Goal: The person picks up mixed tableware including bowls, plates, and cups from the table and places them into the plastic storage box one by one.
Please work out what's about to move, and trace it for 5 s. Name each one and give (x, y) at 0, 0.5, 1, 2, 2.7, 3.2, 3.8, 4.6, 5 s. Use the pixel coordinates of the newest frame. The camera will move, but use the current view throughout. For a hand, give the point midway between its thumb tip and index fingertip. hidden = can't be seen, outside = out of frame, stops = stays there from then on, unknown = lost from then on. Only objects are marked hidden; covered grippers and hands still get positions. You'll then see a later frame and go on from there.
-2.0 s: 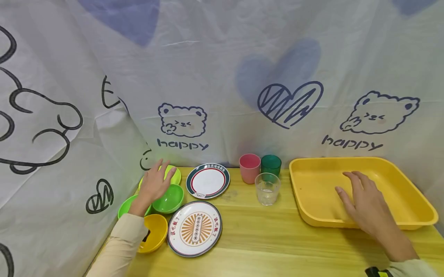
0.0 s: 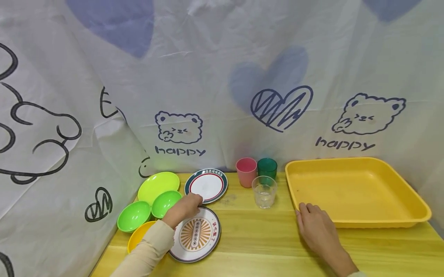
white plate with orange sunburst: (196, 234) (196, 238) (202, 238) (214, 200) (215, 177) (220, 171) (224, 170) (240, 170) (249, 172)
left hand: (200, 205) (201, 206) (201, 204) (194, 183) (192, 170) (197, 168) (201, 169) (215, 170) (223, 171)

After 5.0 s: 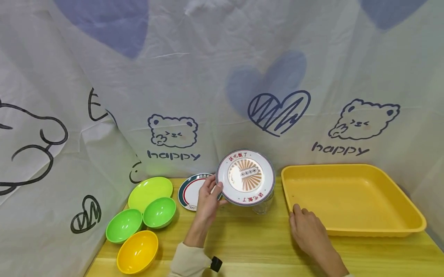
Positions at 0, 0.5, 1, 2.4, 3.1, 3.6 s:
white plate with orange sunburst: (246, 177) (251, 180) (253, 181) (256, 183) (289, 183) (325, 189)
left hand: (219, 176) (223, 177) (226, 178) (230, 181) (201, 178) (173, 170)
right hand: (287, 212) (286, 187) (271, 174) (275, 173) (304, 171) (339, 178)

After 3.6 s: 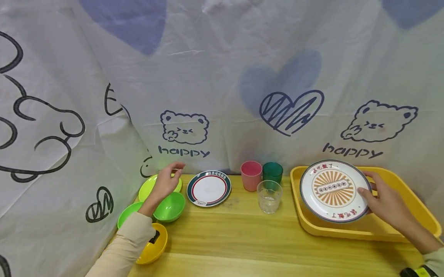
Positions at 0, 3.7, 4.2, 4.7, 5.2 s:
white plate with orange sunburst: (335, 190) hidden hidden (375, 204) (375, 204)
lime green plate: (153, 187) hidden (154, 181) (153, 177) (156, 172)

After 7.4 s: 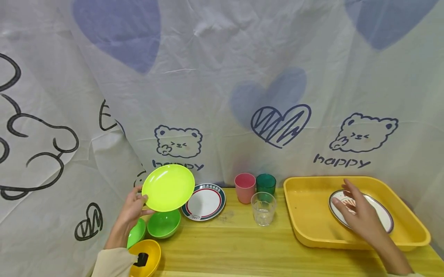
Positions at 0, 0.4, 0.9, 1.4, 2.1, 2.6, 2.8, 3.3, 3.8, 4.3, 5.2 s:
lime green plate: (168, 187) (175, 188) (180, 188) (185, 187) (196, 190) (202, 192) (205, 193) (215, 196) (224, 199) (231, 200) (249, 196)
left hand: (150, 188) (156, 189) (161, 188) (166, 188) (175, 189) (181, 190) (184, 191) (193, 193) (202, 194) (209, 196) (220, 190)
right hand: (331, 185) (319, 185) (307, 184) (301, 184) (289, 185) (276, 187) (272, 188) (266, 190) (263, 190) (255, 191) (266, 188)

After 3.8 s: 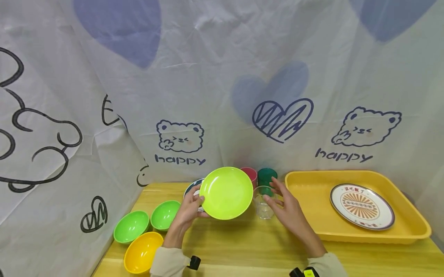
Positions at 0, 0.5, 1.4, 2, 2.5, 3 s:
lime green plate: (226, 193) (233, 194) (250, 191) (271, 190) (300, 187) (326, 184)
white plate with teal and red rim: (192, 191) (192, 191) (192, 191) (192, 191) (215, 187) (212, 188)
left hand: (204, 188) (211, 190) (222, 185) (201, 175) (198, 183) (196, 190)
right hand: (264, 184) (256, 185) (267, 182) (289, 179) (318, 174) (343, 170)

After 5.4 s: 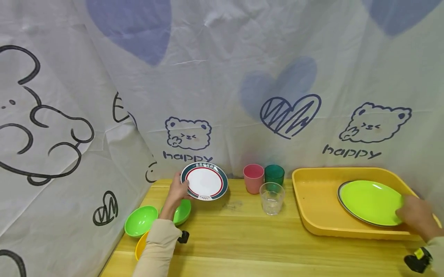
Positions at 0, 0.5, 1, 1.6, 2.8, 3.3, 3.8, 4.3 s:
white plate with teal and red rim: (204, 181) (195, 177) (191, 175) (193, 176) (209, 173) (217, 175) (223, 179) (232, 183)
left hand: (186, 174) (176, 174) (170, 174) (172, 173) (186, 172) (192, 173) (199, 176) (208, 178)

